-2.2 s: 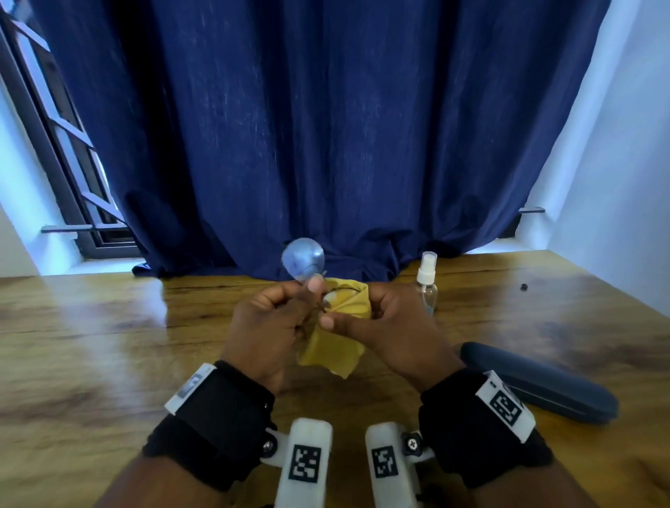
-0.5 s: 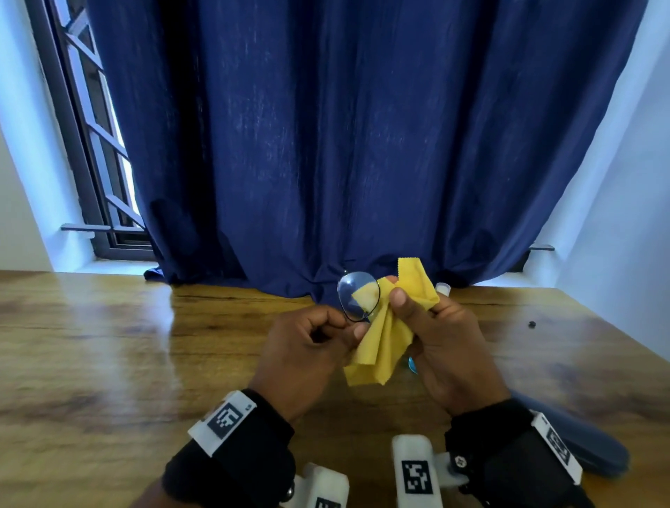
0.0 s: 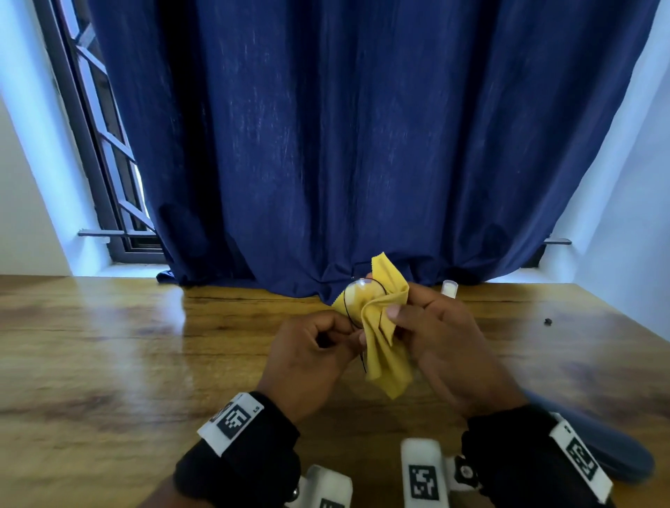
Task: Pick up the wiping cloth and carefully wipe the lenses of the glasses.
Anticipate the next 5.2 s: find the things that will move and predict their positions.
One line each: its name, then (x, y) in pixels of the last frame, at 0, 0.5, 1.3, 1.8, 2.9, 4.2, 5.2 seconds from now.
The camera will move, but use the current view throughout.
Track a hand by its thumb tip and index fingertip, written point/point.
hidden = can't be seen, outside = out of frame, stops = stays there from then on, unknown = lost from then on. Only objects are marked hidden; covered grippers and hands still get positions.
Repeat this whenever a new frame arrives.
thin-framed eyeglasses: (366, 331) (383, 356) (377, 361) (374, 361) (374, 347) (369, 343) (359, 337)
yellow wiping cloth: (381, 323) (386, 324) (380, 327) (378, 325) (385, 308) (384, 317) (384, 302)
left hand: (368, 334)/(367, 342) (369, 351)/(376, 352) (381, 349)/(368, 365) (366, 341)/(363, 360) (374, 337)/(378, 348) (369, 340)/(377, 344) (356, 327)/(364, 332)
right hand: (383, 306)/(369, 296) (388, 300)/(383, 293) (387, 308)/(386, 304) (378, 309)/(415, 293) (391, 300)/(383, 305) (379, 307)/(381, 314) (384, 306)/(375, 296)

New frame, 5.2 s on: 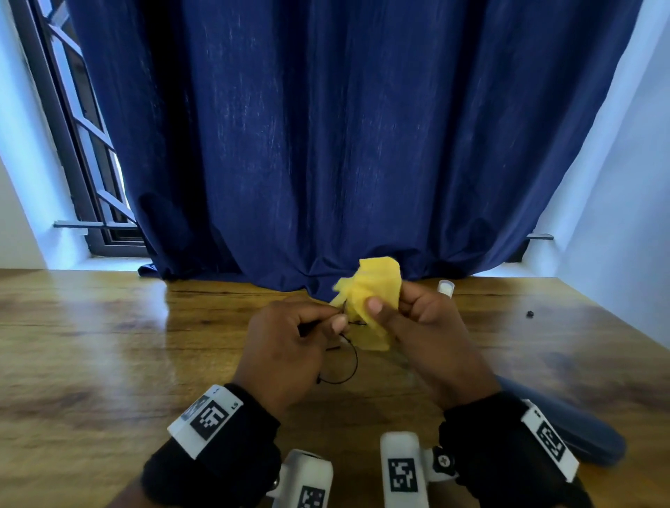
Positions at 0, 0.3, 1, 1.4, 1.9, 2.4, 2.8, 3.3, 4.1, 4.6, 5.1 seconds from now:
thin-framed eyeglasses: (345, 329) (356, 338) (359, 340) (343, 334) (387, 294) (393, 294) (403, 292) (392, 297) (398, 298) (372, 332) (357, 314)
yellow wiping cloth: (371, 294) (371, 303) (379, 311) (364, 305) (405, 286) (406, 276) (411, 276) (403, 276) (430, 275) (393, 289) (395, 280)
left hand: (342, 319)/(350, 323) (356, 328)/(364, 332) (359, 340)/(364, 337) (340, 319)/(344, 326) (347, 331)/(355, 316) (346, 327)/(343, 324) (373, 344)/(374, 336) (360, 327)/(364, 328) (360, 330)/(365, 329) (367, 327)/(364, 327) (355, 315)/(342, 304)
right hand: (370, 298)/(362, 288) (369, 294)/(365, 297) (382, 287)/(373, 297) (352, 307)/(352, 300) (418, 271)/(402, 266) (420, 266)/(402, 261) (429, 263)/(404, 262) (392, 283)/(379, 280) (421, 263)/(410, 273) (380, 272)/(379, 308) (378, 277)/(386, 307)

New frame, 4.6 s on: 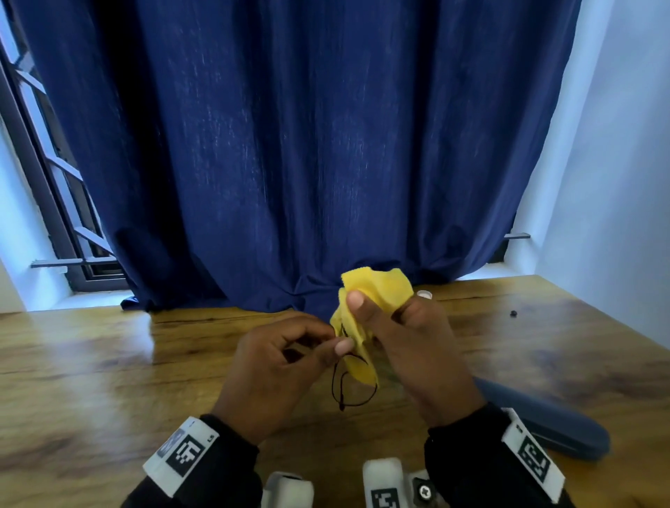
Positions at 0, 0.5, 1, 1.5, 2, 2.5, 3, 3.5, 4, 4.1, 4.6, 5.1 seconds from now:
thin-framed eyeglasses: (351, 351) (335, 335) (309, 320) (303, 314) (306, 312) (311, 317) (312, 318) (321, 324) (321, 328) (326, 331) (323, 340) (308, 320)
yellow wiping cloth: (368, 306) (368, 297) (363, 302) (331, 337) (318, 339) (320, 347) (314, 354) (322, 343) (325, 360) (329, 363) (334, 365) (329, 358)
left hand: (344, 346)/(343, 346) (333, 335)/(319, 326) (293, 314)/(298, 307) (289, 312)/(292, 306) (293, 316)/(295, 310) (296, 320)/(294, 313) (297, 320)/(298, 318) (310, 330)/(314, 326) (315, 335)/(322, 328) (321, 338)/(328, 330) (315, 339)/(325, 341) (294, 318)/(302, 324)
right hand: (352, 291)/(357, 325) (352, 297)/(363, 324) (380, 280)/(363, 306) (313, 330)/(330, 365) (331, 315)/(335, 296) (315, 348)/(318, 336) (315, 349)/(307, 335) (318, 339)/(328, 343) (316, 364)/(326, 351) (313, 369)/(328, 355) (326, 322)/(334, 355) (335, 353)/(324, 344)

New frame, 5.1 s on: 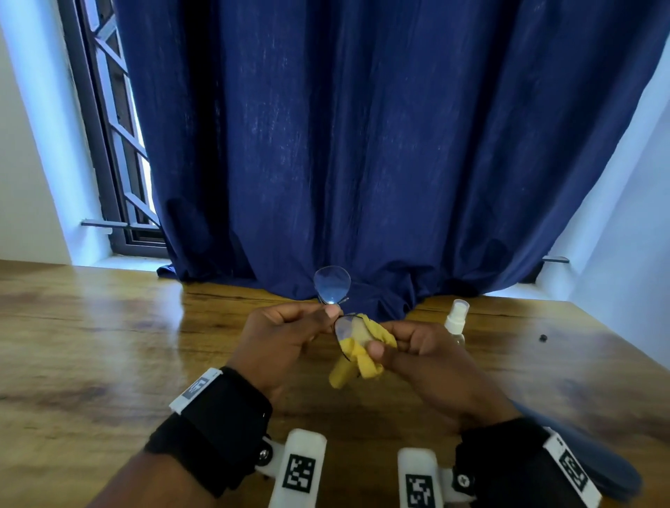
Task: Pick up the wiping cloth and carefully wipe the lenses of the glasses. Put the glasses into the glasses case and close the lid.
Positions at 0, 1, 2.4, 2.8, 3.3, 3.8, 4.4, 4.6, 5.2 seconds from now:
thin-framed eyeglasses: (343, 311) (349, 309) (355, 315) (347, 296) (366, 315) (365, 324) (361, 329) (350, 329) (340, 368)
yellow wiping cloth: (361, 351) (365, 351) (508, 368) (514, 370) stops
left hand: (330, 307)/(336, 315) (336, 308)/(342, 311) (345, 316)/(351, 327) (337, 301)/(347, 311) (340, 316)/(343, 305) (305, 302)/(316, 289) (308, 312)/(323, 308) (293, 311)/(307, 303) (289, 358)/(289, 371)
right hand: (368, 347)/(357, 337) (333, 357)/(365, 345) (514, 354)/(521, 349) (504, 302)/(491, 302) (422, 320)/(415, 322) (422, 320)/(427, 312) (416, 324)/(416, 308) (404, 339)/(395, 334) (383, 376)/(382, 383)

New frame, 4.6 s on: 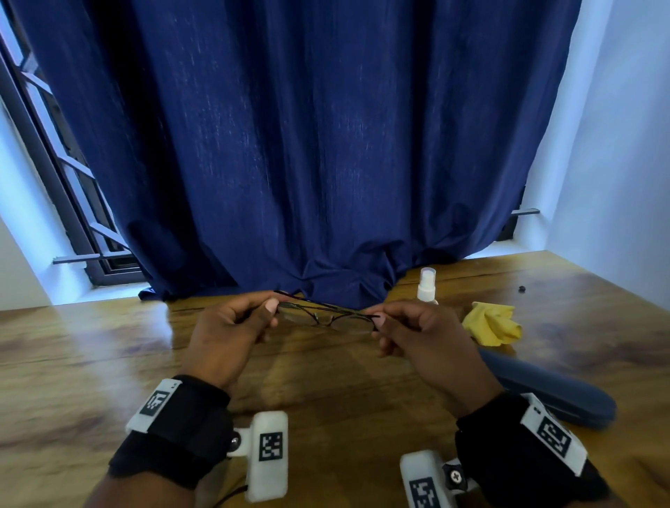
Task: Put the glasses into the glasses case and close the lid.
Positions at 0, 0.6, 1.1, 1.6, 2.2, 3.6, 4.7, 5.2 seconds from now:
thin-framed eyeglasses: (326, 315) (326, 354) (328, 375) (328, 377) (328, 377) (328, 377) (323, 293) (316, 311)
dark blue glasses case: (544, 386) (544, 386) (544, 386) (532, 406) (294, 339) (256, 287) (290, 304) (291, 305)
left hand: (270, 309)/(282, 299) (278, 354)/(279, 366) (270, 349)/(271, 367) (303, 304)/(314, 325) (285, 275)/(310, 316) (258, 312)/(228, 262) (307, 337)/(284, 267) (310, 341)/(281, 267)
right hand: (379, 315)/(368, 312) (368, 354)/(368, 361) (370, 365)/(372, 369) (511, 415)/(515, 356) (327, 363)/(314, 298) (329, 338)/(328, 333) (336, 300)/(333, 302) (327, 310)/(324, 313)

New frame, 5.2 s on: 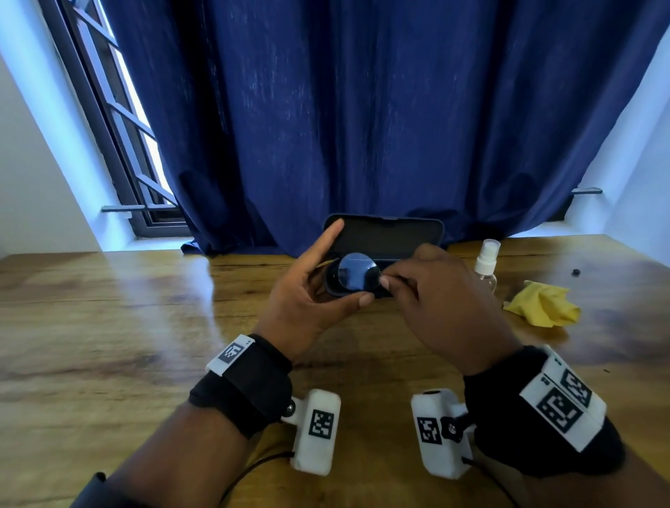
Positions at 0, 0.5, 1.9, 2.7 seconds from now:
dark blue glasses case: (383, 255) (385, 256) (376, 264) (538, 371)
left hand: (363, 302)/(336, 225) (364, 304)/(338, 226) (344, 275)/(339, 250) (407, 294)/(397, 272)
right hand: (385, 273)/(378, 276) (386, 275)/(385, 278) (393, 287)/(417, 253) (551, 398)/(521, 351)

